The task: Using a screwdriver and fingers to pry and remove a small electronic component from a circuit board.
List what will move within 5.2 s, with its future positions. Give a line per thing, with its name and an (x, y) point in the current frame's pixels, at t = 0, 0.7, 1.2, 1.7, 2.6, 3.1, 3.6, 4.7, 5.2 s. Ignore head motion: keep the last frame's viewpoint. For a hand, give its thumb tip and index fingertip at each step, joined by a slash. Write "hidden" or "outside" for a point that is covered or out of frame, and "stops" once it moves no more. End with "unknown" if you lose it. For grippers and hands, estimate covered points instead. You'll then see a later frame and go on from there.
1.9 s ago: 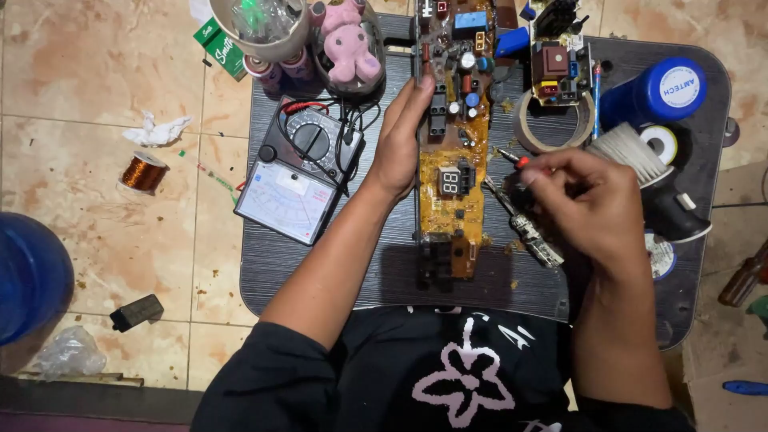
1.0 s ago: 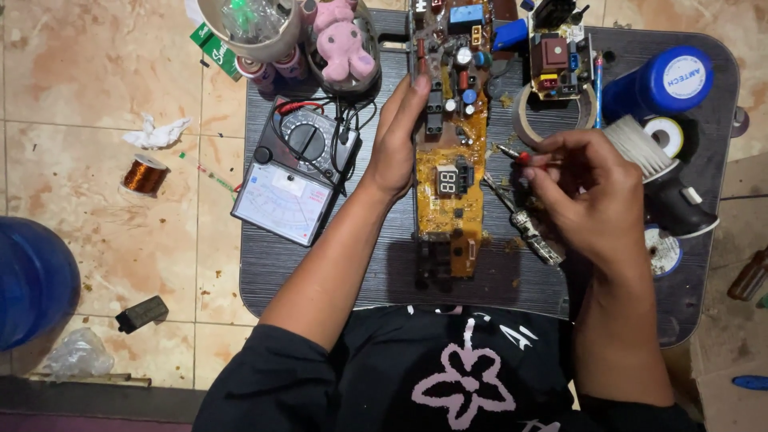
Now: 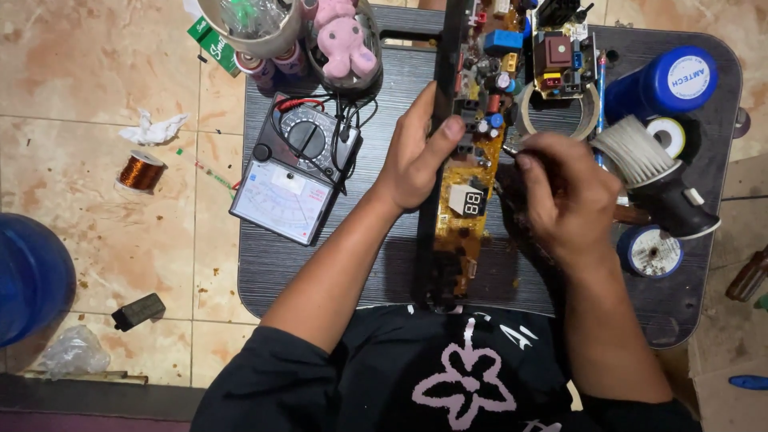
long yellow circuit board with digit display: (472, 154) (475, 156) (473, 154) (476, 153) (457, 149) (456, 152) (462, 154) stops
left hand: (459, 121)/(474, 98) (473, 129)/(485, 102) (461, 118)/(474, 97) (466, 113)/(487, 95) (418, 100)/(453, 75) (413, 96)/(457, 81) (432, 103)/(469, 74) (432, 104)/(461, 73) (446, 111)/(468, 91)
right hand: (525, 157)/(528, 145) (507, 149)/(507, 156) (527, 147)/(527, 153) (506, 156)/(505, 156) (551, 146)/(548, 142) (559, 145)/(551, 127) (525, 159)/(527, 149) (523, 149)/(523, 133) (522, 149)/(518, 133)

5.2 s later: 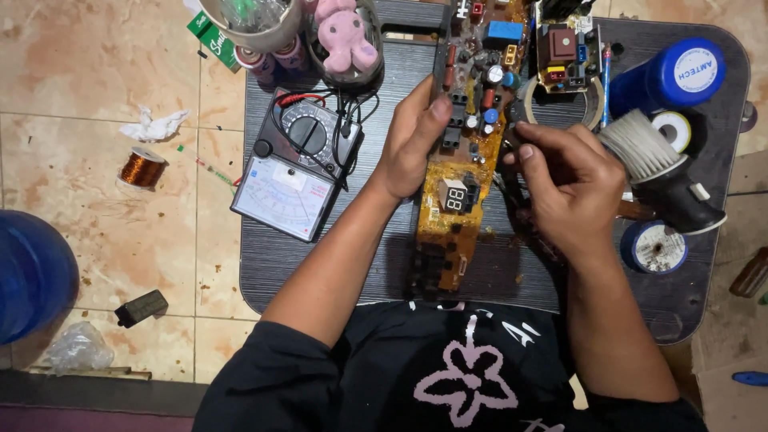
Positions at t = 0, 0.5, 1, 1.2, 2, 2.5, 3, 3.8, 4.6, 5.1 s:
right hand: (526, 143)/(522, 127) (520, 149)/(515, 132) (520, 157)/(511, 139) (520, 160)/(507, 145) (514, 168)/(500, 156) (509, 172)/(501, 158) (512, 182)/(501, 168) (539, 172)/(528, 159) (515, 158)/(516, 150) (511, 161)/(500, 153)

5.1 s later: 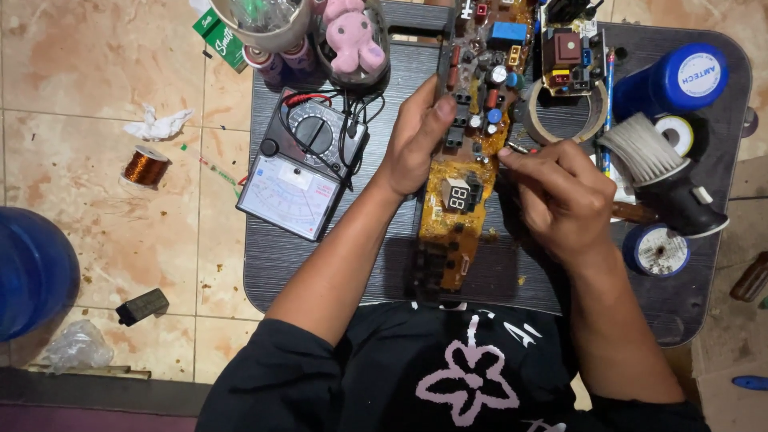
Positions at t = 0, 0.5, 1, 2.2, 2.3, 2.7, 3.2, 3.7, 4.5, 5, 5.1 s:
left hand: (450, 105)/(478, 79) (453, 107)/(479, 78) (451, 107)/(477, 80) (465, 108)/(478, 100) (460, 106)/(479, 100) (460, 108)/(474, 105) (459, 109)/(474, 101) (460, 108)/(466, 108) (459, 107)/(470, 103) stops
right hand: (516, 162)/(506, 154) (519, 164)/(503, 154) (506, 170)/(496, 158) (527, 196)/(514, 192) (532, 177)/(524, 170) (529, 165)/(513, 155) (520, 173)/(505, 163) (510, 179)/(503, 166) (512, 184)/(500, 173) (513, 205)/(499, 194) (520, 207)/(505, 195)

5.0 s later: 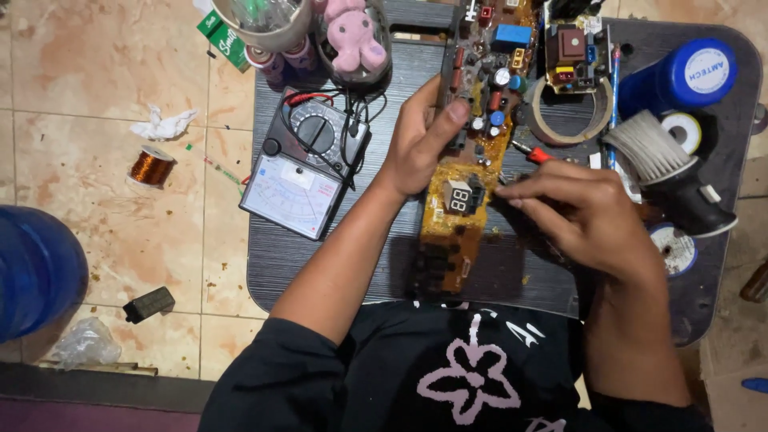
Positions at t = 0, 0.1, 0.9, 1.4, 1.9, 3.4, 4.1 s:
right hand: (516, 204)/(502, 193) (523, 206)/(508, 194) (527, 163)/(519, 143) (530, 158)/(522, 143) (524, 172)/(510, 160) (521, 157)/(524, 152) (519, 159)/(522, 142)

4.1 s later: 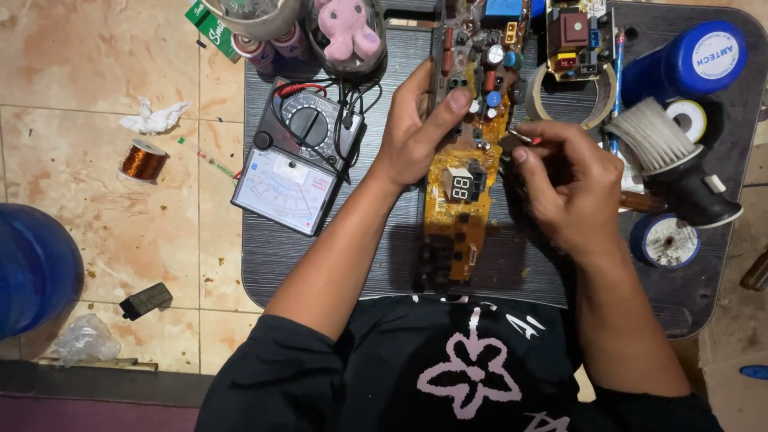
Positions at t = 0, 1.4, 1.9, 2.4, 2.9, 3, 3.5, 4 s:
small flat dark gray piece: hidden (498, 151) (506, 149) (530, 144) (520, 154) (513, 159) stops
left hand: (466, 98)/(470, 83) (448, 97)/(457, 73) (452, 94)/(461, 67) (458, 89)/(458, 64) (450, 95)/(456, 69) (449, 98)/(454, 74) (450, 102)/(455, 76) (463, 107)/(460, 77)
right hand: (519, 150)/(522, 132) (501, 163)/(507, 166) (511, 164)/(518, 141) (538, 156)/(554, 129) (519, 159)/(531, 157) (514, 163)/(528, 161) (510, 162)/(527, 165) (506, 156)/(525, 164)

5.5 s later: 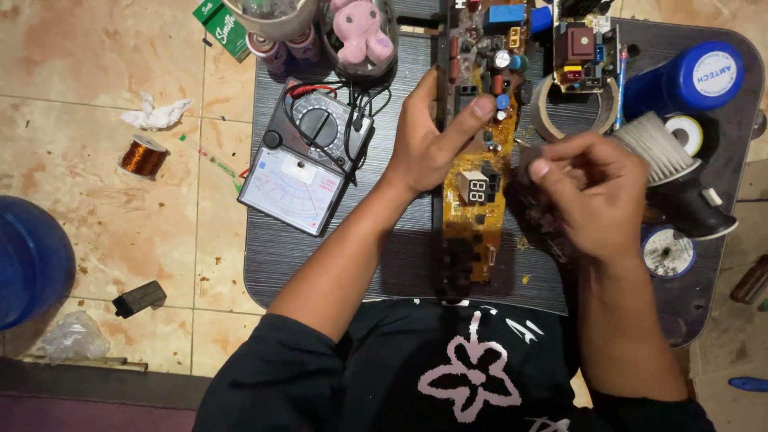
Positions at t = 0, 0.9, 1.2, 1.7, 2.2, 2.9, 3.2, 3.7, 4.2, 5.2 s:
small flat dark gray piece: (528, 161) (519, 171) (514, 171) (511, 175) (512, 172) (513, 164) (512, 163) (516, 159) (535, 159) (521, 164)
left hand: (486, 105)/(482, 83) (470, 105)/(474, 79) (470, 113)/(470, 82) (468, 112)/(472, 74) (470, 112)/(469, 77) (476, 118)/(476, 74) (479, 116)/(478, 84) (476, 105)/(477, 80) stops
right hand: (535, 162)/(545, 161) (521, 167)/(539, 177) (517, 164)/(534, 176) (515, 167)/(535, 180) (513, 164)/(531, 176) (512, 157)/(527, 165) (512, 159)/(527, 162) (520, 156)/(527, 160) (544, 158)/(550, 162) (530, 163)/(531, 156)

